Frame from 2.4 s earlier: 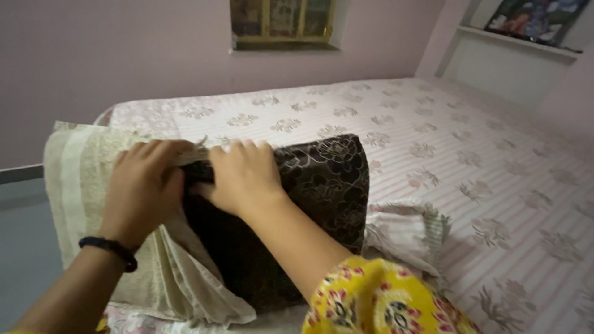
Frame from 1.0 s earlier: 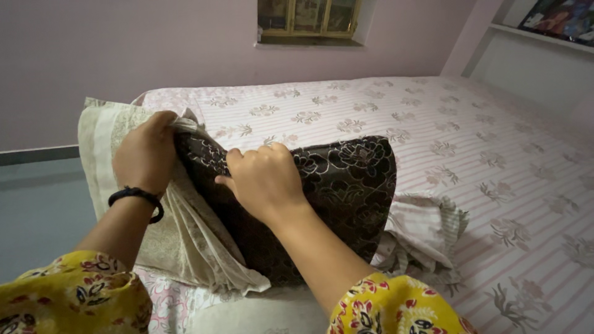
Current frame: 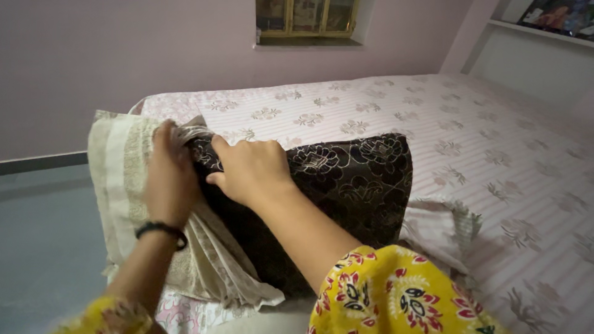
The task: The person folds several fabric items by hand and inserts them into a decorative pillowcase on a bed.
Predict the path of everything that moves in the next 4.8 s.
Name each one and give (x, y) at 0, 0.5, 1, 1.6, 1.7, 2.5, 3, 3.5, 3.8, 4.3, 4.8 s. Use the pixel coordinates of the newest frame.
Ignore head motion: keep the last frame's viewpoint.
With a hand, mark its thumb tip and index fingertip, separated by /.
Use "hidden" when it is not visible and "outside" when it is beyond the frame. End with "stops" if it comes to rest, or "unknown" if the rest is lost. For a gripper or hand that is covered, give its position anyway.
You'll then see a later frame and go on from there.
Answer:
dark brown floral pillow: (297, 213) (298, 218) (300, 219) (302, 218) (303, 217) (305, 215) (303, 215) (311, 214) (312, 213) (312, 213) (305, 209)
beige striped pillowcase: (153, 212) (147, 208) (149, 205) (154, 204) (153, 207) (168, 215) (169, 215) (166, 206) (163, 205) (165, 208) (171, 214)
left hand: (183, 149)/(171, 126) (184, 215)/(178, 174) (177, 215)/(172, 172) (214, 173)/(228, 141) (213, 169)/(223, 142) (198, 153)/(209, 139) (186, 154)/(204, 138) (227, 174)/(229, 143) (211, 185)/(214, 141) (212, 203)/(202, 152) (225, 214)/(232, 200)
right hand: (209, 181)/(222, 142) (220, 178)/(227, 149) (222, 178)/(229, 153) (229, 179)/(235, 160) (226, 180)/(233, 159) (216, 176)/(231, 162) (217, 175)/(232, 165) (241, 169)/(241, 153) (229, 175)/(244, 159) (239, 179)/(239, 147) (259, 248)/(252, 217)

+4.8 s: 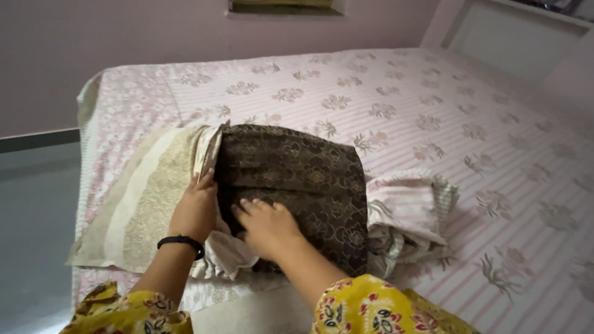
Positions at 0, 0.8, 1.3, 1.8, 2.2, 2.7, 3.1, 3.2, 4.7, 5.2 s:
dark brown floral pillow: (290, 193) (289, 196) (288, 194) (281, 199) (279, 198) (287, 202) (290, 206) (291, 207) (282, 206) (282, 210)
beige striped pillowcase: (153, 202) (161, 197) (166, 198) (155, 198) (153, 195) (155, 199) (153, 200) (154, 201) (147, 203) (148, 204)
left hand: (209, 200)/(216, 186) (239, 237)/(225, 224) (240, 245)/(222, 219) (198, 242)/(187, 230) (199, 250)/(184, 220) (209, 248)/(203, 211) (218, 246)/(188, 215) (215, 243)/(191, 214) (188, 254)/(180, 216) (186, 266)/(179, 221)
right hand: (245, 233)/(237, 203) (248, 241)/(242, 211) (258, 250)/(242, 212) (260, 246)/(244, 211) (261, 252)/(244, 212) (222, 252)/(212, 216) (219, 246)/(213, 212) (219, 247)/(215, 213) (221, 255)/(216, 227) (205, 262)/(217, 240)

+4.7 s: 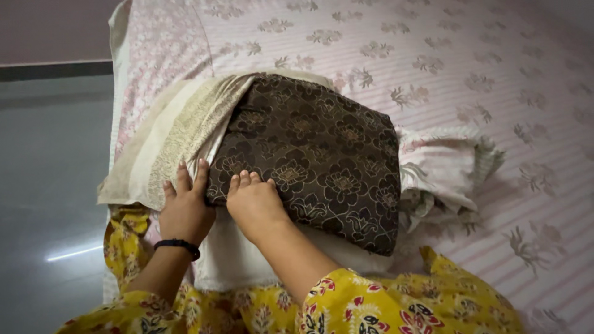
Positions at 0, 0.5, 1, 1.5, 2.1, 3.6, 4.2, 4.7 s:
dark brown floral pillow: (308, 158) (308, 162) (313, 176) (303, 172) (307, 176) (294, 169) (297, 187) (297, 199)
beige striped pillowcase: (169, 144) (170, 145) (160, 160) (157, 150) (163, 153) (149, 134) (178, 142) (143, 159)
left hand: (210, 199)/(202, 161) (208, 210)/(201, 165) (230, 181)/(237, 153) (187, 164)/(193, 136) (206, 220)/(200, 180) (173, 186)/(168, 149) (166, 188)/(176, 178) (226, 147)/(228, 124)
right hand: (244, 202)/(238, 174) (227, 208)/(239, 188) (239, 203)/(234, 173) (229, 206)/(229, 175) (218, 233)/(205, 188) (223, 186)/(220, 188) (211, 220)/(221, 213) (252, 189)/(246, 167)

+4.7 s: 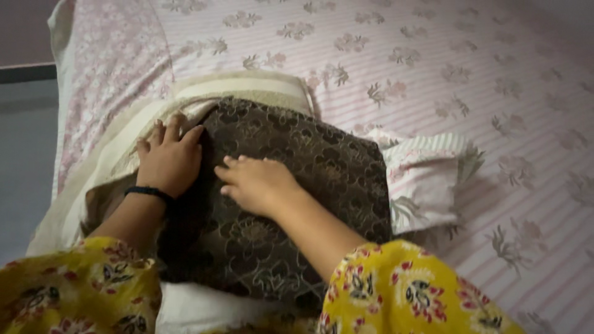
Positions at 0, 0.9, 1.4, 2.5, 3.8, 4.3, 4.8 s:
dark brown floral pillow: (274, 199) (270, 213) (259, 218) (260, 207) (239, 202) (244, 207) (244, 205)
beige striped pillowcase: (107, 167) (116, 180) (93, 168) (75, 151) (40, 181) (37, 191) (68, 211)
left hand: (198, 150)/(198, 126) (189, 146)/(194, 130) (154, 171)/(168, 157) (139, 69)/(123, 75) (69, 70)/(64, 81) (86, 99)/(70, 101) (65, 81)/(56, 86)
right hand: (226, 192)/(219, 170) (219, 163)/(211, 125) (195, 141)/(218, 87) (175, 151)/(217, 145) (98, 145)/(123, 98) (106, 158)/(136, 139) (90, 156)/(124, 146)

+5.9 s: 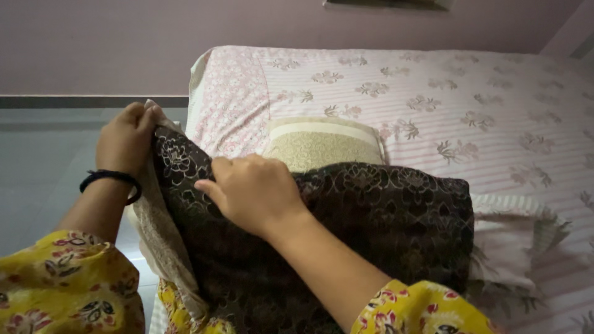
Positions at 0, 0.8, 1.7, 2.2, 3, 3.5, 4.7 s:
dark brown floral pillow: (316, 241) (296, 239) (302, 247) (305, 246) (308, 244) (310, 240) (256, 230)
beige striped pillowcase: (160, 223) (168, 239) (165, 248) (166, 247) (163, 244) (152, 247) (120, 263)
left hand: (153, 108)/(151, 116) (159, 120)/(155, 132) (158, 127)/(150, 129) (156, 128)/(152, 130) (150, 124)/(146, 130) (131, 136)/(136, 146) (92, 153)/(98, 157)
right hand: (199, 187)/(229, 183) (162, 173)/(185, 128) (170, 179)/(205, 173) (171, 177)/(206, 175) (168, 173)/(204, 172) (167, 174)/(206, 176) (245, 122)/(262, 145)

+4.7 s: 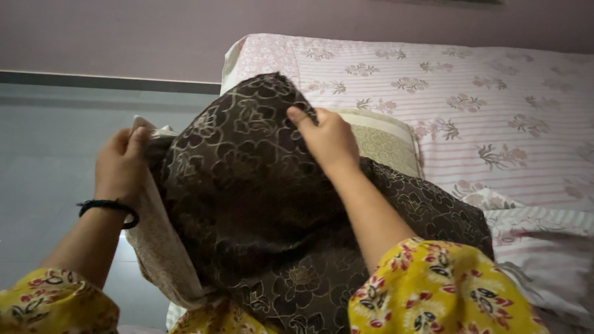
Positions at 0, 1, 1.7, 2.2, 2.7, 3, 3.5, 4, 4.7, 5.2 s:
dark brown floral pillow: (302, 218) (290, 234) (325, 241) (254, 238) stops
beige striped pillowcase: (160, 237) (9, 167) (97, 147) (134, 134) (86, 182) (61, 220) (34, 278) (66, 270) (135, 299) (135, 299)
left hand: (142, 130)/(146, 135) outside (12, 7)/(53, 29) outside outside (16, 155)/(15, 111) (6, 204)/(9, 194) (35, 201)/(40, 197) (77, 191)/(56, 177) (155, 176)/(157, 165)
right hand: (288, 110)/(301, 134) (284, 119)/(300, 134) (268, 174)/(280, 140) (245, 170)/(240, 163) (219, 129)/(206, 125) (118, 142)/(102, 126) (79, 234)/(14, 217) (87, 229)/(77, 211) (92, 226)/(88, 208) (164, 204)/(160, 185)

